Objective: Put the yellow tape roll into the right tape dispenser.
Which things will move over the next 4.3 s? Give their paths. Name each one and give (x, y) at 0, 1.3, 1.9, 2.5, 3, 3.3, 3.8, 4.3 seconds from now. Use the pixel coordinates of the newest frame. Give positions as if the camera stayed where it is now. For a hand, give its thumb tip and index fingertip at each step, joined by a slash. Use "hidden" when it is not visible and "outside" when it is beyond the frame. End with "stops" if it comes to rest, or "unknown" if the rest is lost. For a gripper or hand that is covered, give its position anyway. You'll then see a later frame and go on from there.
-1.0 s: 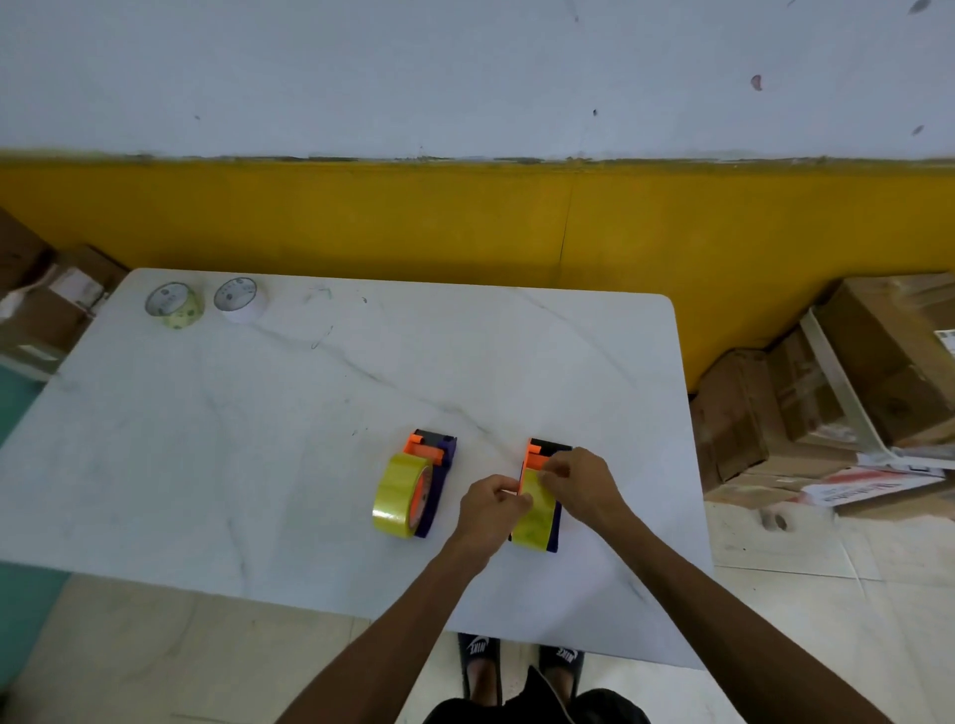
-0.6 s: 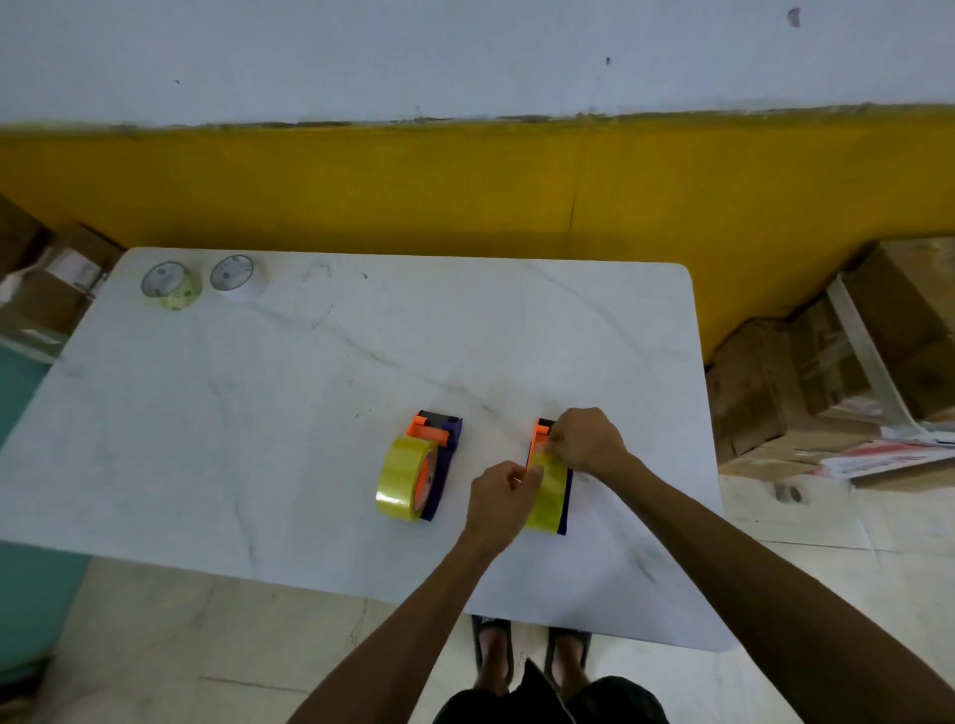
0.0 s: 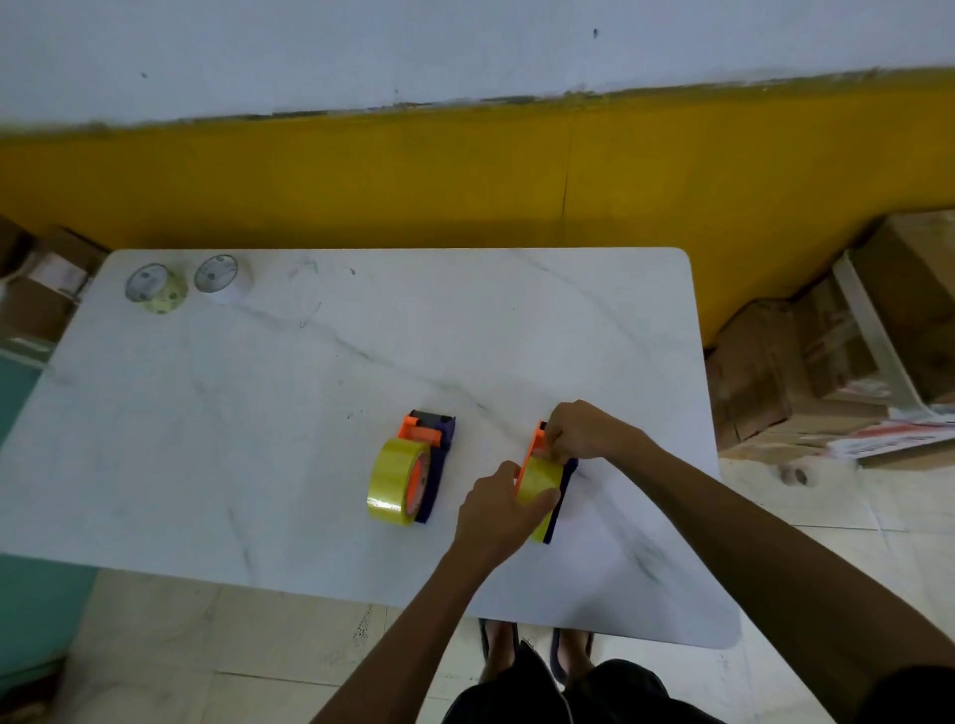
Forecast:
blue and orange tape dispenser with yellow tape roll: (543, 481) (537, 478) (534, 482) (525, 456) (525, 413) (528, 427) (532, 456) (524, 471)
left hand: (558, 487)/(525, 483) (567, 497)/(506, 487) (568, 510)/(506, 497) (533, 492)/(499, 482) (540, 439)/(504, 440) (550, 440)/(514, 444) (554, 449)/(517, 463) (547, 477)/(513, 484)
right hand: (560, 455)/(578, 449) (549, 427)/(553, 434) (572, 404)/(565, 407) (574, 382)/(573, 389) (537, 397)/(517, 398) (556, 409)/(533, 416) (566, 439)/(528, 446) (544, 495)/(512, 540)

